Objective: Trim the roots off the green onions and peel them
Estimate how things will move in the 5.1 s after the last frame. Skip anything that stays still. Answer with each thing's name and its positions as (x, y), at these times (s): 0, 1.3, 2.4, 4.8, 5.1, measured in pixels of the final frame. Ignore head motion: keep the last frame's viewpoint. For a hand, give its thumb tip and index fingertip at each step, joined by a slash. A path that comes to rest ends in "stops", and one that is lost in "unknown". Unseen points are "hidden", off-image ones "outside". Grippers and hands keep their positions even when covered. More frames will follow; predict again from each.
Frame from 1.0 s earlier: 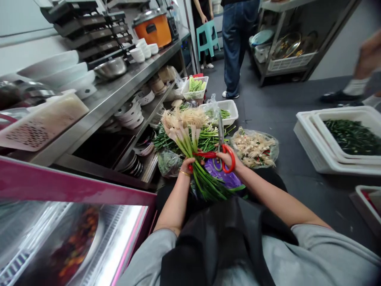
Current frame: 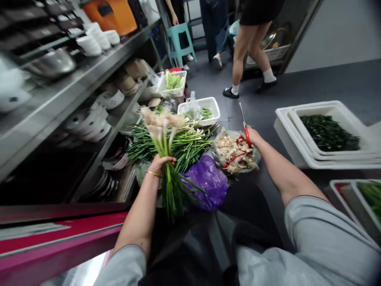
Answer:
bunch of green onions: (166, 157) (210, 145) (210, 149) (216, 151) (214, 152)
red-handled scissors: (246, 130) (240, 159) hidden hidden (240, 162)
red ribbon tie: (237, 154) (244, 148) stops
left hand: (171, 160)/(171, 157) (214, 141)/(216, 144) (218, 150)/(214, 148) (220, 156)/(217, 153) (218, 154)/(219, 153)
right hand: (241, 136)/(243, 131) (240, 162)/(238, 158) unknown

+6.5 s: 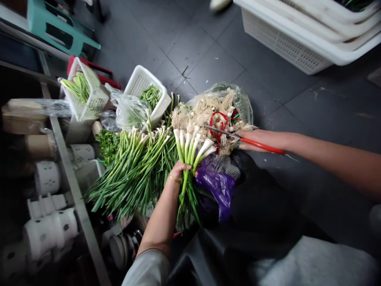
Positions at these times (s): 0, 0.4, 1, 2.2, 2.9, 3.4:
bunch of green onions: (188, 165) (189, 165) (191, 165) (195, 158) (97, 225) (147, 161)
red-handled scissors: (239, 138) (236, 138) (228, 145) (220, 131) (217, 140) (214, 147)
left hand: (190, 168)/(197, 160) (194, 164)/(199, 159) (199, 166)/(198, 163) (204, 159)/(204, 158) (94, 224)/(107, 198) (154, 165)/(141, 157)
right hand: (239, 146)/(236, 139) (239, 143)/(236, 140) (230, 152)/(225, 145) (221, 138)/(222, 137) unknown

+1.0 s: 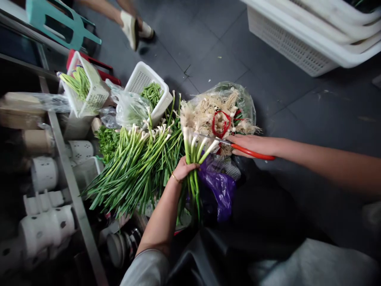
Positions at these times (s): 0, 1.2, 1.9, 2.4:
bunch of green onions: (192, 164) (197, 157) (96, 224) (147, 159)
red-handled scissors: (231, 145) (223, 130) (220, 139) (217, 147)
left hand: (200, 165)/(200, 163) (206, 158)/(206, 157) (93, 223)/(107, 196) (154, 164)/(142, 154)
right hand: (233, 152)/(228, 145) (224, 137)/(225, 137) unknown

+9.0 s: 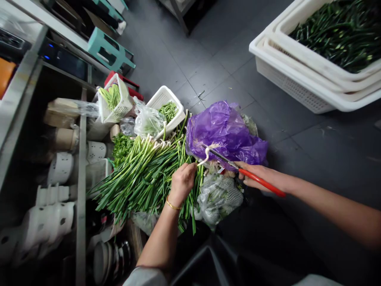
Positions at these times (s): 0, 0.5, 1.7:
red-handled scissors: (239, 169) hidden (205, 180)
single green onion: (195, 166) (73, 163) outside
left hand: (195, 169)/(200, 167) (50, 160)/(55, 162) outside

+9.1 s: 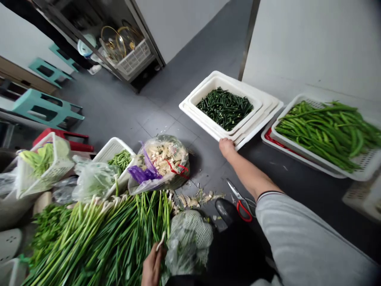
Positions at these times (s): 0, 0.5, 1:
single green onion: (159, 246) (181, 227) (201, 177)
stacked white baskets of dark green chilies: (228, 110) (219, 160) (224, 156)
left hand: (165, 247)/(168, 247) (187, 223)/(190, 221) (204, 174)/(200, 178)
right hand: (223, 144)/(224, 143) (222, 215)/(220, 210) (244, 146)/(251, 141)

